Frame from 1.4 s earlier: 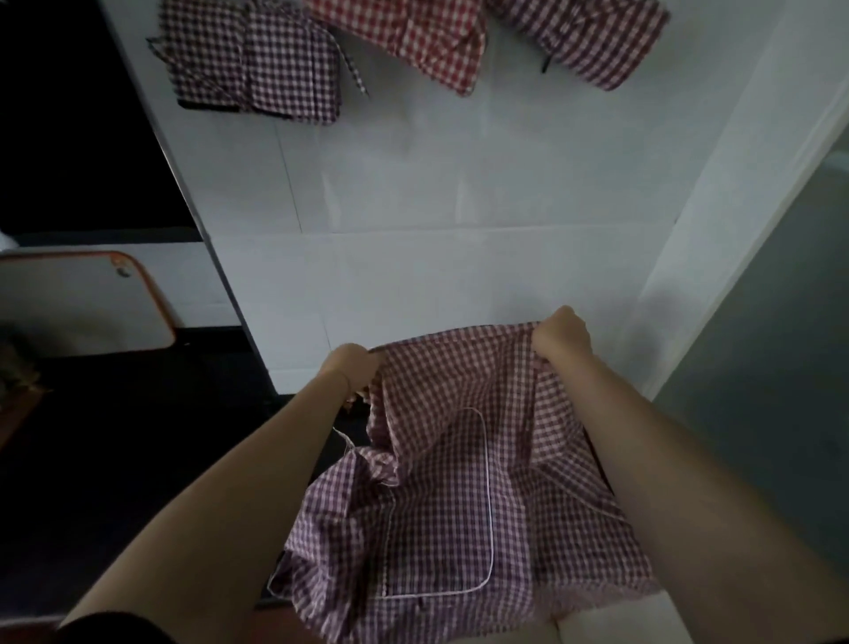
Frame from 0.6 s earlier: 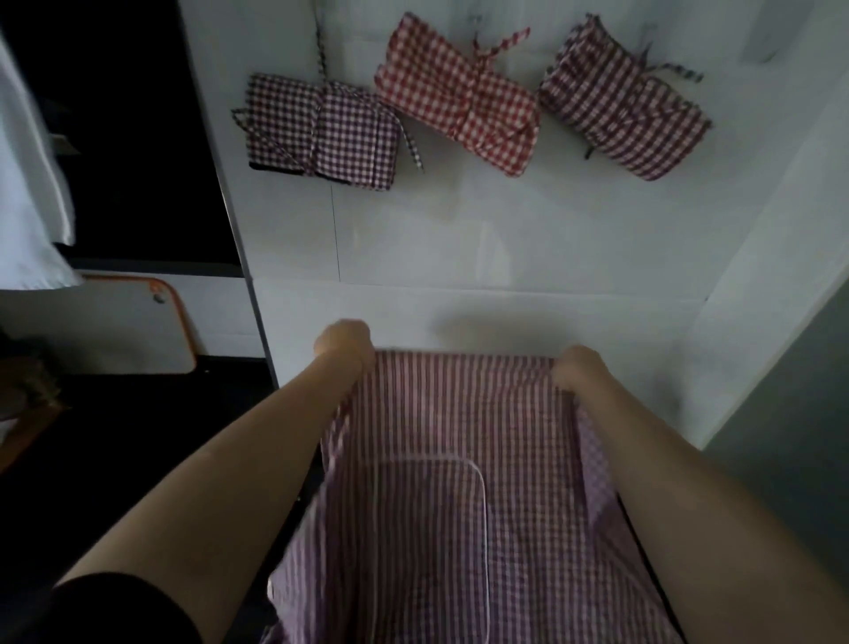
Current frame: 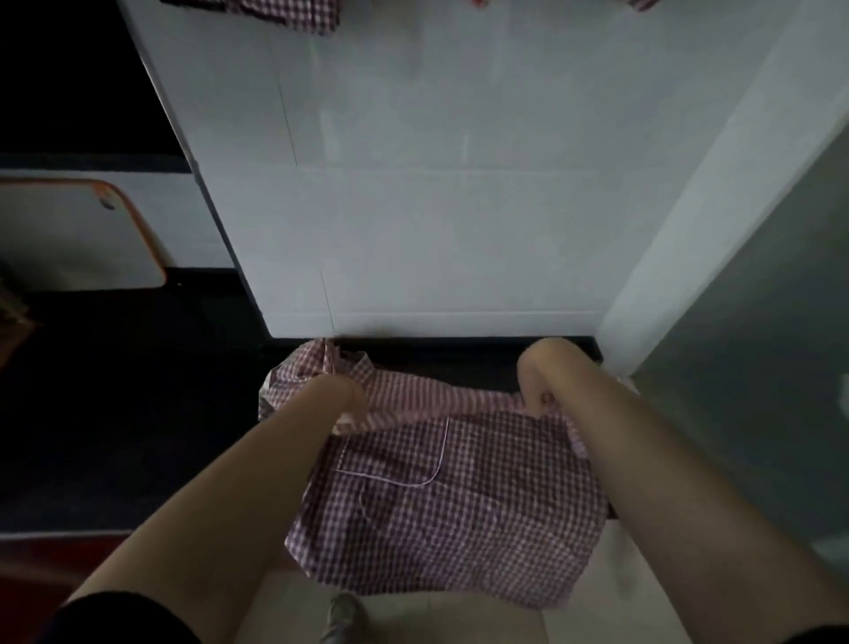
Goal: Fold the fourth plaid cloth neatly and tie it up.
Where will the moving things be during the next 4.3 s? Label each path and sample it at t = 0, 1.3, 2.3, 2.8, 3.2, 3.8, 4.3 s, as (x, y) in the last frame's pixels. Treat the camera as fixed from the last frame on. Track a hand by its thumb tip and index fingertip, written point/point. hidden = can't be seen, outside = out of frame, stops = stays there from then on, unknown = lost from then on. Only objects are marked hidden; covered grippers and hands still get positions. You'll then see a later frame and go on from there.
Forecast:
purple-red plaid apron: (444, 471) (399, 419) (414, 425) (445, 405) (428, 420) (409, 436) (406, 409)
left hand: (354, 414)/(343, 413) (397, 436)/(373, 387) (388, 444)/(395, 452) (354, 328)/(356, 323) unknown
right hand: (533, 418)/(552, 415) (482, 435)/(482, 379) (518, 427)/(512, 441) (572, 297)/(557, 297) unknown

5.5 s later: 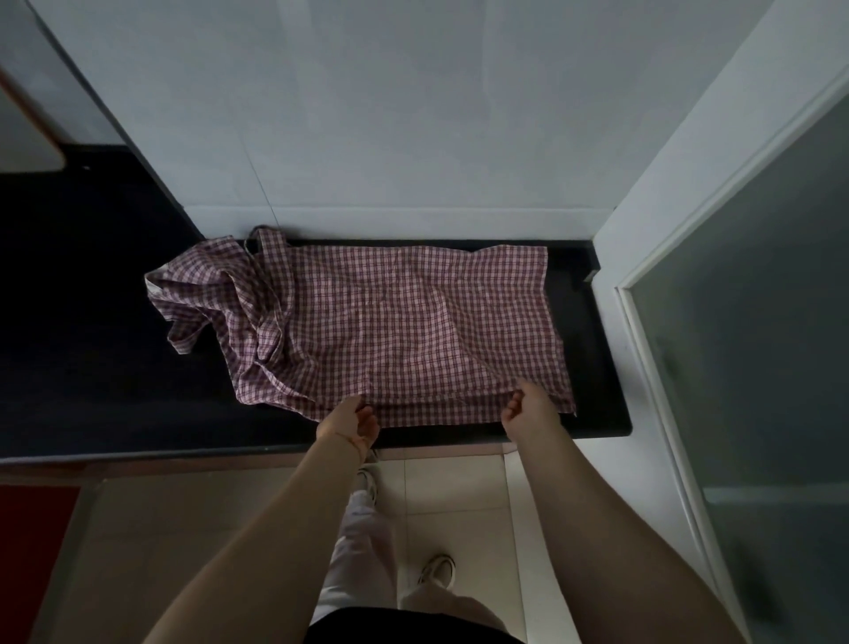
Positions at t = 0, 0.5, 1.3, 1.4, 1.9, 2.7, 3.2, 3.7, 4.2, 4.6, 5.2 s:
purple-red plaid apron: (371, 328) (385, 335) (375, 335) (377, 333) (378, 330) (381, 332) (378, 337) (376, 336) (374, 337) (377, 342) (382, 354)
left hand: (363, 396)/(367, 403) (344, 386)/(353, 383) (352, 420)/(361, 433) (357, 420)/(366, 439) (449, 425)/(438, 383) (431, 417)/(428, 412) (429, 418)/(422, 425) (444, 407)/(425, 351) (407, 298)/(403, 288) (418, 304)/(411, 275) (424, 319)/(416, 286)
right hand: (512, 378)/(513, 387) (563, 370)/(542, 369) (562, 410)/(559, 419) (568, 409)/(572, 419) (556, 397)/(557, 404) (568, 391)/(569, 398) (573, 399)/(579, 398) (502, 390)/(508, 359) (436, 318)/(440, 287) (460, 296)/(468, 271) (484, 293)/(503, 271)

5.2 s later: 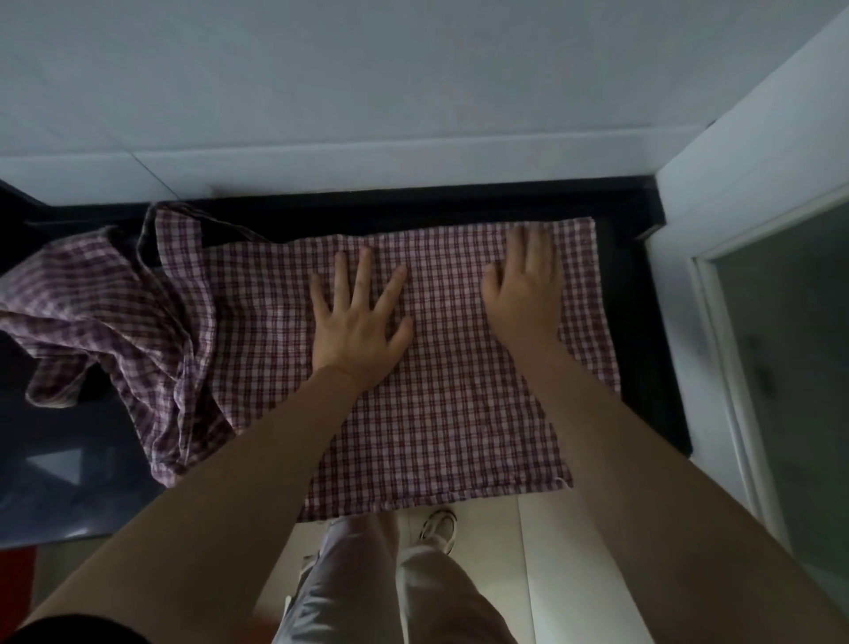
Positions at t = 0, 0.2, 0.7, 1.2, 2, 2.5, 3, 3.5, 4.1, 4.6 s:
purple-red plaid apron: (352, 365) (351, 362) (345, 358) (329, 356) (392, 376) (309, 360) (241, 402) (276, 410) (238, 415) (250, 395)
left hand: (409, 315)/(394, 263) (414, 308)/(400, 262) (409, 297)/(391, 243) (411, 314)/(405, 256) (73, 376)/(43, 379) (54, 286)/(88, 295) outside outside outside outside
right hand: (494, 267)/(521, 231) (429, 291)/(429, 253) (513, 273)/(546, 236) (574, 325)/(606, 288) (301, 324)/(309, 341) (125, 232)/(177, 249) outside/(24, 178) (3, 138)/(32, 147) outside outside

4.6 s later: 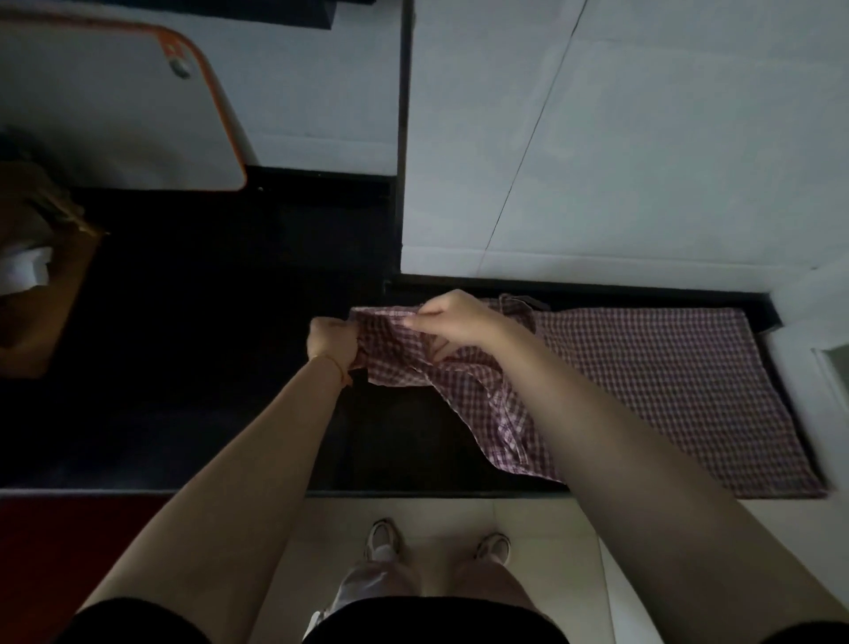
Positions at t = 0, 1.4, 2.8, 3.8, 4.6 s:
purple-red plaid apron: (597, 392) (578, 393) (561, 410) (620, 420) (589, 414)
left hand: (353, 325)/(355, 335) (450, 354)/(447, 373) (481, 346)/(474, 343) (424, 335)/(420, 344) (391, 390)/(393, 400)
right hand: (405, 321)/(412, 329) (519, 276)/(502, 293) (513, 360)/(508, 332) (505, 362)/(500, 341) (492, 353)/(490, 352)

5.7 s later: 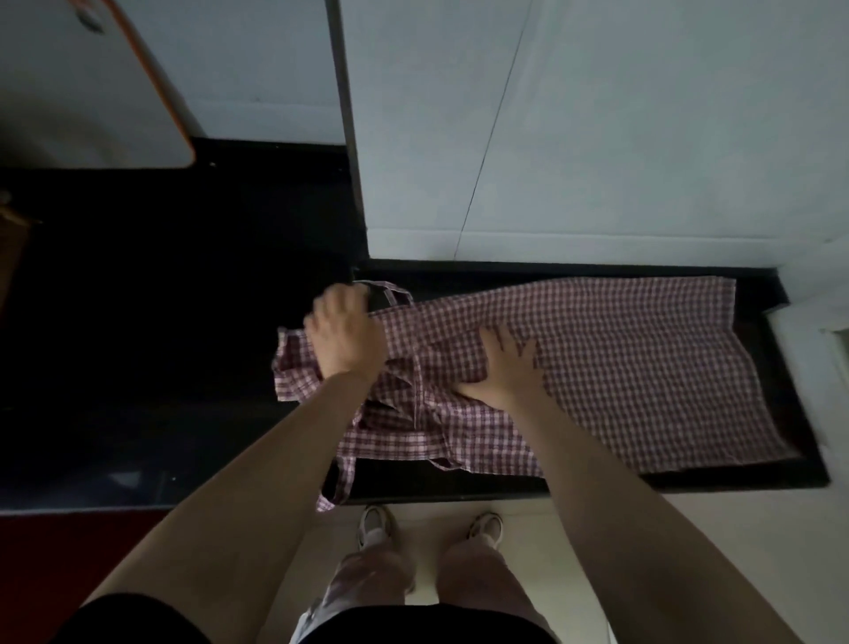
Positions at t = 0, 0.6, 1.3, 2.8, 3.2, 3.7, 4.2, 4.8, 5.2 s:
purple-red plaid apron: (544, 378) (537, 384) (563, 385) (544, 386) (540, 379) (536, 372) (548, 369) (557, 378) (560, 377)
left hand: (361, 323)/(359, 292) (445, 375)/(433, 316) (380, 384)/(368, 354) (354, 374)/(362, 366) (379, 367)/(378, 377) (426, 385)/(436, 357) (474, 420)/(447, 410) (455, 478)/(442, 485) (414, 425)/(420, 416)
right hand: (451, 383)/(483, 327) (519, 405)/(558, 340) (414, 341)/(411, 350) (444, 377)/(453, 375) (447, 388)/(446, 393) (505, 404)/(530, 371) (515, 398)/(524, 389) (514, 410)/(522, 378) (506, 424)/(514, 382)

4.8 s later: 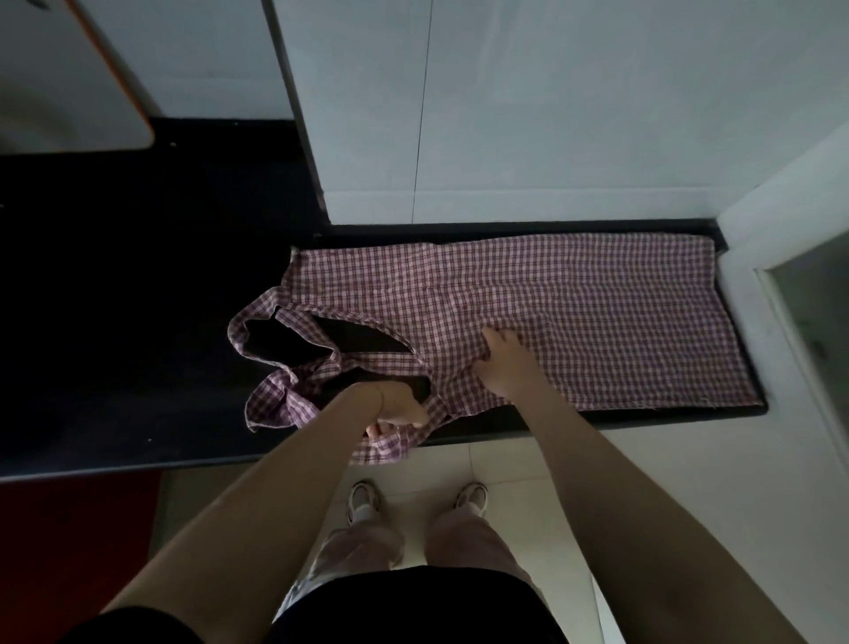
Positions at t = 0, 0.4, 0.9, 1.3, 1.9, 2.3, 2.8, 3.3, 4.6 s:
purple-red plaid apron: (511, 323) (515, 324) (518, 323) (514, 322) (519, 333) (521, 342) (520, 335) (497, 330) (482, 331)
left hand: (419, 420)/(407, 427) (379, 377)/(386, 370) (429, 385)/(412, 392) (441, 386)/(449, 400) (488, 424)/(486, 395) (498, 389)/(480, 387) (456, 358)/(461, 372) (285, 326)/(268, 316) (236, 316)/(232, 320)
right hand: (474, 357)/(482, 330) (468, 372)/(475, 335) (476, 353)/(475, 331) (514, 370)/(526, 339) (589, 412)/(584, 405) (622, 380)/(626, 367) (566, 363)/(573, 337) (377, 334)/(373, 309) (377, 320)/(369, 305)

